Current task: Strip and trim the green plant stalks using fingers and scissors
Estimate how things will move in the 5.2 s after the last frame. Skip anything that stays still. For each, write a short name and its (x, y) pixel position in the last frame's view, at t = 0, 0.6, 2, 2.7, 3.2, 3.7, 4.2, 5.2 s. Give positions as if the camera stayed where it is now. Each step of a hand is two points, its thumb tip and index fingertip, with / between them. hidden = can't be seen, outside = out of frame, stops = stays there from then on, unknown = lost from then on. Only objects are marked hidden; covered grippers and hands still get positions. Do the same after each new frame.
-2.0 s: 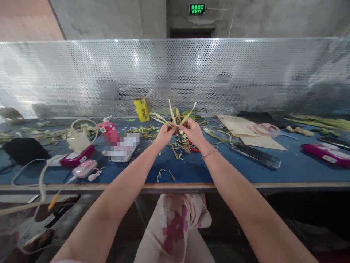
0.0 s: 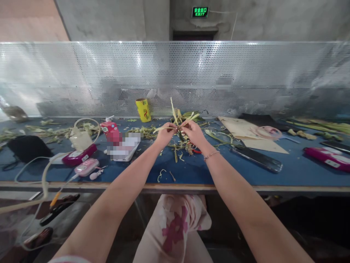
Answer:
green plant stalk with pale leaves: (178, 129) (176, 128) stops
left hand: (178, 129)/(176, 129) (177, 125)/(177, 126) (177, 135)/(175, 137) (176, 133)/(175, 135) (174, 127)/(174, 129) (169, 125)/(171, 125) (171, 130)/(174, 124) (171, 126)/(172, 125)
right hand: (182, 128)/(182, 127) (180, 131)/(178, 128) (175, 134)/(176, 130) (177, 130)/(177, 126) (177, 126)/(178, 132) (177, 129)/(172, 126) (174, 131)/(170, 130) (175, 126)/(176, 132)

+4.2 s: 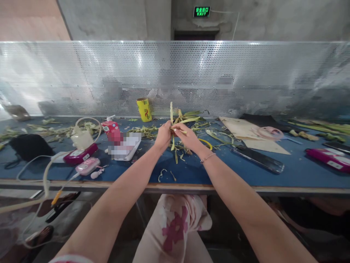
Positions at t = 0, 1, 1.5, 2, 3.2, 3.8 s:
green plant stalk with pale leaves: (172, 128) (175, 128) (179, 125) stops
left hand: (172, 130)/(175, 124) (172, 126)/(173, 124) (174, 129)/(182, 125) (174, 132)/(184, 127) (170, 134)/(181, 126) (172, 135)/(182, 131)
right hand: (175, 131)/(171, 129) (177, 126)/(177, 131) (177, 126)/(179, 125) (177, 128)/(177, 126) (186, 120)/(183, 121) (183, 122)/(182, 126)

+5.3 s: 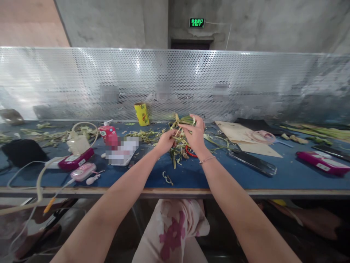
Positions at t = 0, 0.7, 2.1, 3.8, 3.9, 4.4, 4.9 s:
left hand: (173, 140)/(181, 133) (173, 140)/(180, 135) (182, 142)/(182, 138) (180, 144)/(180, 128) (181, 146)/(181, 128) (180, 138)/(179, 128) (180, 139)/(177, 122)
right hand: (183, 127)/(179, 125) (178, 131)/(176, 132) (180, 132)/(174, 133) (186, 124)/(181, 128) (189, 123)/(184, 128) (185, 125)/(182, 131) (192, 121)/(189, 126)

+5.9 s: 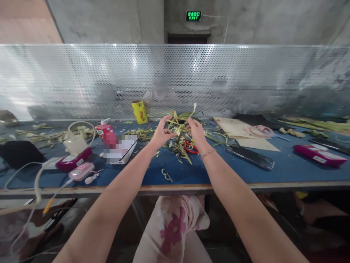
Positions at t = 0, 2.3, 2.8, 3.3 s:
green plant stalk with pale leaves: (178, 129) (173, 129) (167, 128) (170, 128)
left hand: (177, 134)/(173, 116) (171, 124)/(170, 128) unknown

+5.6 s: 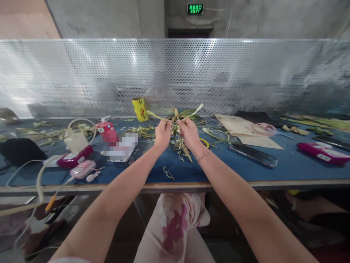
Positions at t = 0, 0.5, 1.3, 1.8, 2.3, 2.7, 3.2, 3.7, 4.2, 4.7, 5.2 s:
green plant stalk with pale leaves: (174, 125) (180, 129) (161, 125) (157, 122) (149, 120) (153, 122) (161, 124) (161, 124) (161, 125) (165, 124) (172, 128)
red-handled scissors: hidden (193, 148) (192, 147) (190, 145) (184, 134) (182, 137) (179, 139) (178, 139) (193, 142) (194, 142) hidden
left hand: (171, 121)/(170, 127) (176, 131)/(178, 127) (169, 123)/(166, 123) (163, 121)/(159, 119) (154, 120)/(153, 119) (156, 122)/(157, 121) (164, 125)/(164, 127) (164, 124)/(164, 125) (168, 121)/(167, 124) (170, 126)/(169, 126) (177, 133)/(177, 132)
right hand: (177, 119)/(180, 126) (183, 120)/(184, 124) (190, 141)/(193, 139) (189, 143)/(194, 137) (180, 133)/(185, 127) (178, 135)/(183, 127) (177, 138)/(180, 129) (178, 139)/(180, 135) (189, 131)/(190, 127) (190, 117)/(184, 123) (178, 121)/(174, 124)

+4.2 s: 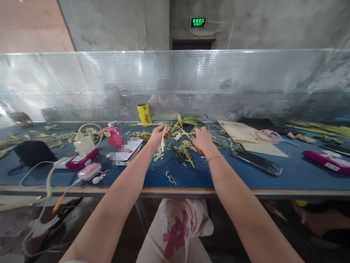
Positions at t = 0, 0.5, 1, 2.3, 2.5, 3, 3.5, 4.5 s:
green plant stalk with pale leaves: (165, 130) (168, 130) (176, 133) (175, 132) (175, 132) (175, 129) (177, 131) (177, 131)
left hand: (172, 127)/(170, 129) (173, 131)/(173, 131) (180, 138)/(180, 137) (176, 126)/(178, 131) (176, 127)/(178, 130) (178, 131)/(175, 131) (178, 135)/(178, 132) (177, 133)/(178, 133)
right hand: (192, 137)/(193, 132) (193, 123)/(187, 129) (182, 127)/(177, 130) (178, 133)/(179, 135) (179, 132)/(180, 134) (180, 133)/(177, 131) (179, 134)/(178, 137) (180, 134)/(180, 137)

